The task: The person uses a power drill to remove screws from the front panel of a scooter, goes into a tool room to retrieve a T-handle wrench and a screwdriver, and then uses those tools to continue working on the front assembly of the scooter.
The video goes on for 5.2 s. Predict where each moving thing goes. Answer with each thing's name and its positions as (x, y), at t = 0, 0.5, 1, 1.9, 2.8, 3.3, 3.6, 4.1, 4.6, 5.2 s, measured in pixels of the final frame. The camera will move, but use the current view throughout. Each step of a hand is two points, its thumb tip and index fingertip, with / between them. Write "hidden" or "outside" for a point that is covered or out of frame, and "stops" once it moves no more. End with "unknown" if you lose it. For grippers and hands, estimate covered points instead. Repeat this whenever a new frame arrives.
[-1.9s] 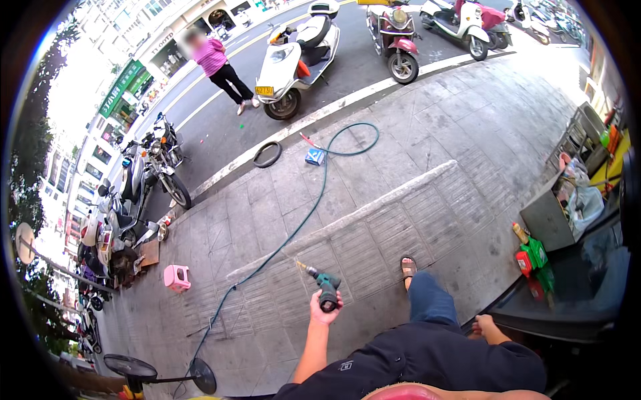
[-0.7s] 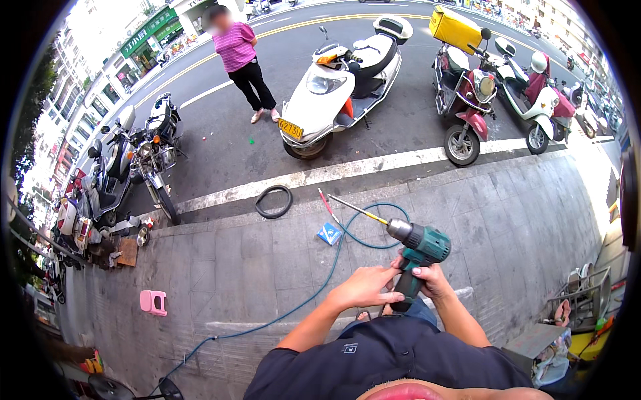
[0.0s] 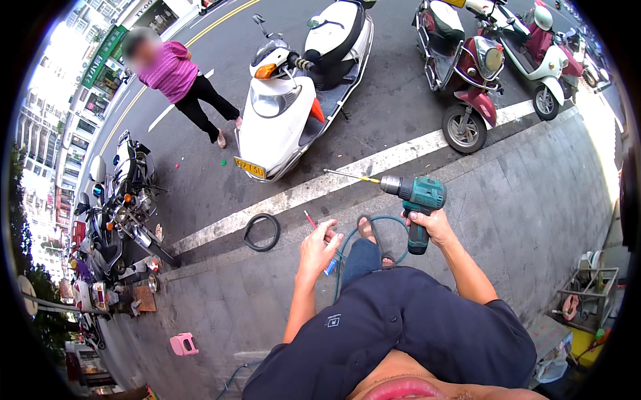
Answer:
teal cordless power drill: (421, 200) (394, 92) (358, 57) (332, 73) (333, 70) (331, 66) (320, 56) (312, 55) stops
left hand: (340, 236)/(334, 222) (329, 117)/(324, 108) (305, 92)/(307, 95) (290, 75)/(293, 72) (285, 84)/(289, 83) (277, 89)/(282, 89) (267, 96)/(271, 101) (273, 104)/(269, 103) stops
right hand: (410, 214)/(409, 201) (385, 98)/(386, 96) (356, 59)/(352, 62) (337, 73)/(329, 71) (337, 68)/(332, 69) (333, 65)/(329, 67) (321, 55)/(318, 58) (313, 53)/(311, 56) stops

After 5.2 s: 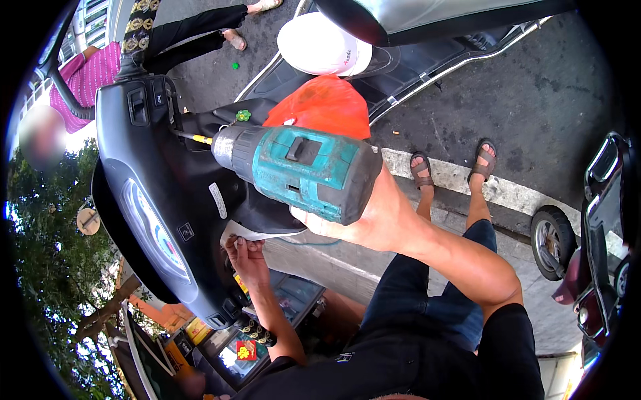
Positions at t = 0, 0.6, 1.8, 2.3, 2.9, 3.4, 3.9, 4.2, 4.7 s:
teal cordless power drill: (306, 171) (309, 166) (313, 128) (354, 123) (387, 104) (373, 67) (450, 23) hidden hidden
left hand: (240, 240)/(234, 236) (241, 239)/(234, 234) (248, 232)/(242, 227) (310, 168)/(304, 148) (249, 95)/(241, 83) (250, 79)/(250, 72) (320, 72)/(325, 67) (407, 143)/(413, 142) (327, 0)/outside
right hand: (306, 214)/(306, 175) (302, 212)/(298, 174) (284, 175)/(280, 152) (338, 144)/(330, 129) (370, 108)/(356, 115) (355, 76)/(343, 84) (453, 32)/(429, 50) unknown

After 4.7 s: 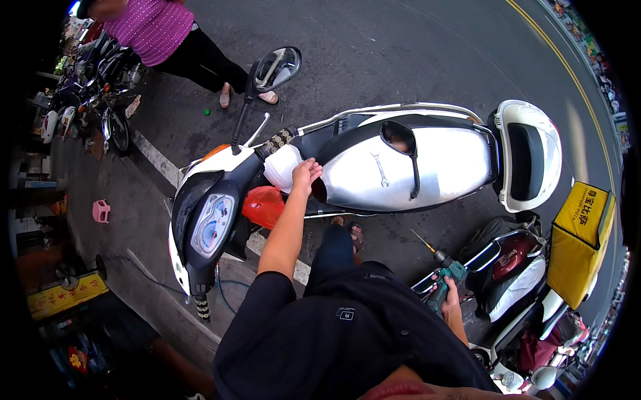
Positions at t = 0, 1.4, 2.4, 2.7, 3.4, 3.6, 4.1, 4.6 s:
teal cordless power drill: (448, 274) (433, 275) hidden hidden hidden (270, 291) (255, 293) (240, 295)
left hand: (310, 160)/(314, 160) (296, 179)/(302, 181) (214, 304)/(217, 300) (191, 314)/(193, 311) (202, 313)/(201, 314) (179, 291)/(178, 292) (153, 249)/(153, 244) (159, 229)/(161, 225)
right hand: (446, 275)/(440, 274) (425, 284)/(427, 284) (357, 295)/(364, 289) (325, 290)/(332, 284) (280, 291)/(289, 284) (263, 302)/(276, 300) (243, 317)/(255, 314) (231, 298)/(245, 300)

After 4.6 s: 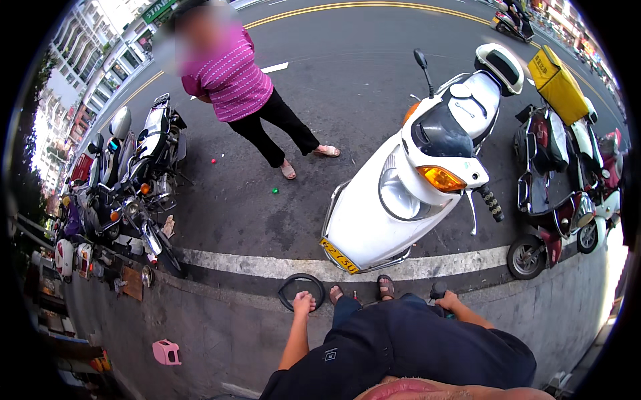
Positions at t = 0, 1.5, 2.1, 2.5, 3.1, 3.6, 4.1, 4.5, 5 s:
teal cordless power drill: (439, 294) (373, 295) (400, 335) (376, 311) (365, 209) (379, 207) (381, 203) stops
left hand: (309, 296)/(308, 293) (372, 309)/(378, 300) (398, 345)/(399, 340) (376, 324)/(379, 315) (373, 197)/(372, 188) (388, 186)/(393, 180) (385, 188)/(387, 183) stops
right hand: (434, 303)/(444, 297) (388, 317)/(393, 304) (494, 212)/(503, 200) (488, 190)/(507, 172) (500, 186)/(518, 174) (504, 189)/(521, 177) stops

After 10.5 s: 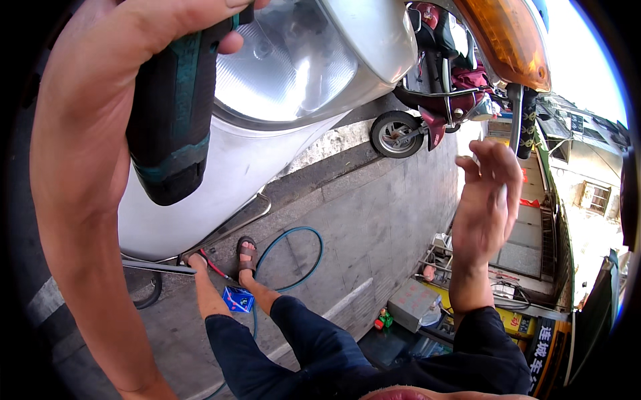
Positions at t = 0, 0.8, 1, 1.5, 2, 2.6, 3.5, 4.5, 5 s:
teal cordless power drill: hidden (172, 98) (174, 96) (173, 92) (171, 99) (166, 97) (143, 277) (404, 254) (456, 98)
right hand: (510, 171)/(505, 121) (467, 28)/(451, 8) (470, 29)/(451, 7) (501, 96)/(491, 66) (504, 88)/(491, 69) (508, 94)/(490, 70) (379, 189)/(346, 159) (406, 260)/(399, 255) (461, 100)/(445, 93)

